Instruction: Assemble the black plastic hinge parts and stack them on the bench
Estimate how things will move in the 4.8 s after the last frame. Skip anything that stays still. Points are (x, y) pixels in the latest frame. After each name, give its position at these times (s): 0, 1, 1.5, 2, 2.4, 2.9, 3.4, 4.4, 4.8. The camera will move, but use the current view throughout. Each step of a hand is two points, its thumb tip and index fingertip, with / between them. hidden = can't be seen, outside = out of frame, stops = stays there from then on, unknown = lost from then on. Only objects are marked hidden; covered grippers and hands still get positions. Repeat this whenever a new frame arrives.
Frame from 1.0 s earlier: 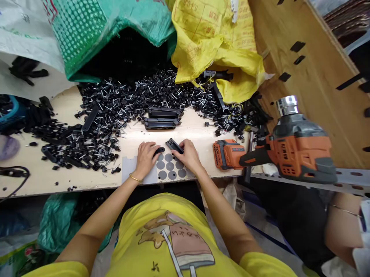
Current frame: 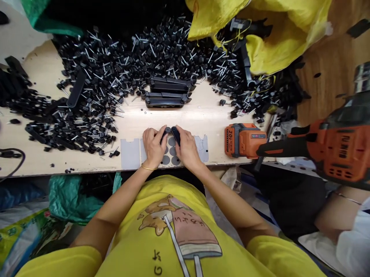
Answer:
black plastic channel arm: (176, 136) (181, 135) (180, 136) (181, 135) (181, 135) (180, 136) (182, 135) (179, 132) (168, 136)
black ball-tipped hinge link: (165, 135) (170, 134) (171, 132) (172, 131) (173, 131) (174, 134) (177, 130) (171, 130) (154, 127)
black forked hinge arm: (245, 63) (245, 63) (245, 63) (245, 63) (245, 63) (245, 63) (245, 63) (245, 63) (244, 54)
left hand: (167, 134)/(166, 126) (171, 136)/(171, 128) (171, 135)/(170, 127) (172, 133)/(171, 126) (172, 133)/(172, 126) (172, 135)/(172, 128) (176, 128)/(179, 123) (172, 131)/(172, 122) (157, 136)/(168, 121)
right hand: (178, 142)/(175, 125) (179, 140)/(179, 125) (179, 141)/(178, 125) (179, 140)/(179, 124) (179, 140)/(179, 125) (179, 141)/(179, 126) (180, 140)/(182, 124) (177, 138)/(175, 123) (240, 74)/(244, 65)

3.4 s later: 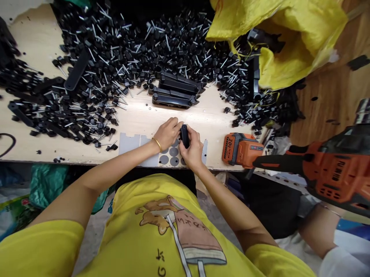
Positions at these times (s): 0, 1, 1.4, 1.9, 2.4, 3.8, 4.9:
black plastic channel arm: (185, 136) (183, 133) (171, 135) (162, 130) (168, 130) (170, 161) (170, 136)
black ball-tipped hinge link: (180, 131) (174, 129) (158, 124) (155, 139) (153, 152) (170, 195) (154, 153)
black forked hinge arm: (254, 77) (254, 77) (255, 66) (202, 128) (199, 125) (204, 135) (199, 138)
left hand: (180, 128)/(183, 124) (175, 131)/(176, 122) (160, 134)/(173, 120) (158, 132)/(161, 127) (166, 134)/(167, 129) (170, 164)/(171, 158) (164, 137)/(171, 130)
right hand: (182, 141)/(187, 125) (179, 138)/(180, 123) (248, 84)/(254, 76) (217, 116)/(212, 116) (194, 137)/(200, 142) (188, 136)/(182, 146) (190, 146)/(192, 136)

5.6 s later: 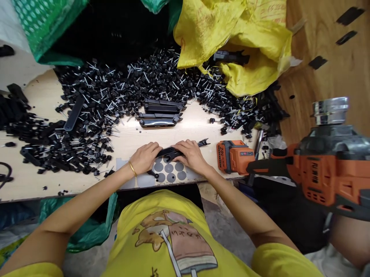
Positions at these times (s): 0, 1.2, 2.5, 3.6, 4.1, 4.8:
black ball-tipped hinge link: (151, 173) (151, 173) (147, 171) (152, 172) (151, 170) (133, 162)
black forked hinge arm: (187, 149) (187, 151) (190, 155) (191, 154) (191, 154) (192, 164)
left hand: (156, 155)/(163, 150) (157, 155)/(163, 151) (134, 152)/(128, 144) (147, 163)/(145, 152) (146, 161)/(142, 147) (160, 167)/(170, 150)
right hand: (173, 157)/(171, 147) (171, 160)/(170, 149) (178, 156)/(178, 155) (177, 159)/(173, 147) (175, 160)/(172, 148) (172, 173)/(171, 156)

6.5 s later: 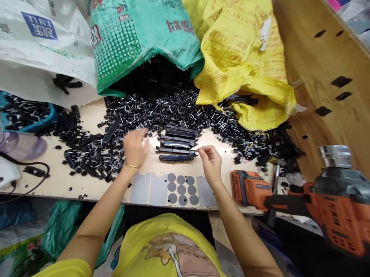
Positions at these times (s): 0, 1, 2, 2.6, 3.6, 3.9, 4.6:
black plastic channel arm: (111, 130) (186, 180) (187, 179) (190, 179) (188, 183) (187, 184) (188, 181)
black ball-tipped hinge link: hidden (94, 133) (177, 176) (180, 175) (177, 179) (180, 177) (181, 175)
left hand: (149, 142)/(147, 132) (102, 133)/(95, 135) (179, 179)/(179, 171) (182, 179)/(182, 170) (180, 177)/(182, 170) (183, 175)/(186, 168) (182, 175)/(186, 168)
right hand: (200, 149)/(199, 152) (189, 188)/(188, 184) (189, 189)/(186, 171) stops

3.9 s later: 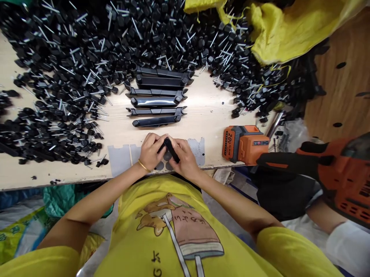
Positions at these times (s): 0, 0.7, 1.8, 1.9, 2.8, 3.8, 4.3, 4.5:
black plastic channel arm: (172, 150) (173, 148) (169, 150) (162, 149) (166, 146) (166, 168) (166, 166) (167, 161)
black ball-tipped hinge link: (162, 146) (163, 143) (151, 141) (143, 144) hidden (167, 206) (162, 202) (162, 194)
black forked hinge arm: hidden hidden (277, 28) (201, 126) hidden (200, 145) (197, 146) (195, 141)
left hand: (165, 143)/(169, 134) (165, 143)/(169, 134) (153, 140)/(159, 133) (144, 144)/(148, 135) (171, 152)/(170, 150) (164, 174)/(166, 166) (162, 171)/(165, 161) (163, 168)/(166, 159)
right hand: (174, 157)/(168, 135) (172, 157)/(166, 136) (259, 37)/(280, 2) (202, 127)/(199, 117) unknown

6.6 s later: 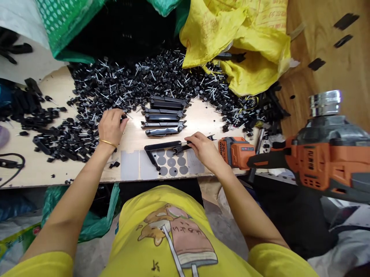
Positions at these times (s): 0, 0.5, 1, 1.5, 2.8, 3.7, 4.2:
black plastic channel arm: (163, 145) (163, 146) (162, 144) (165, 145) (160, 157) (159, 192) (159, 165)
black ball-tipped hinge link: (153, 158) (153, 160) (150, 157) (152, 158) (135, 155) (147, 199) (149, 174)
black forked hinge arm: (193, 144) (192, 144) (193, 147) (195, 151) (194, 160) (179, 193) (172, 163)
left hand: (127, 120)/(125, 117) (144, 144)/(142, 142) (147, 144)/(146, 143) (149, 146)/(148, 145) (159, 161)/(168, 145) (167, 216)/(171, 187) (165, 179)/(163, 153)
right hand: (190, 143)/(183, 141) (184, 144)/(181, 144) (180, 144)/(180, 146) (181, 155)/(179, 144) (172, 166)/(170, 150) (170, 211)/(185, 208) (168, 179)/(174, 179)

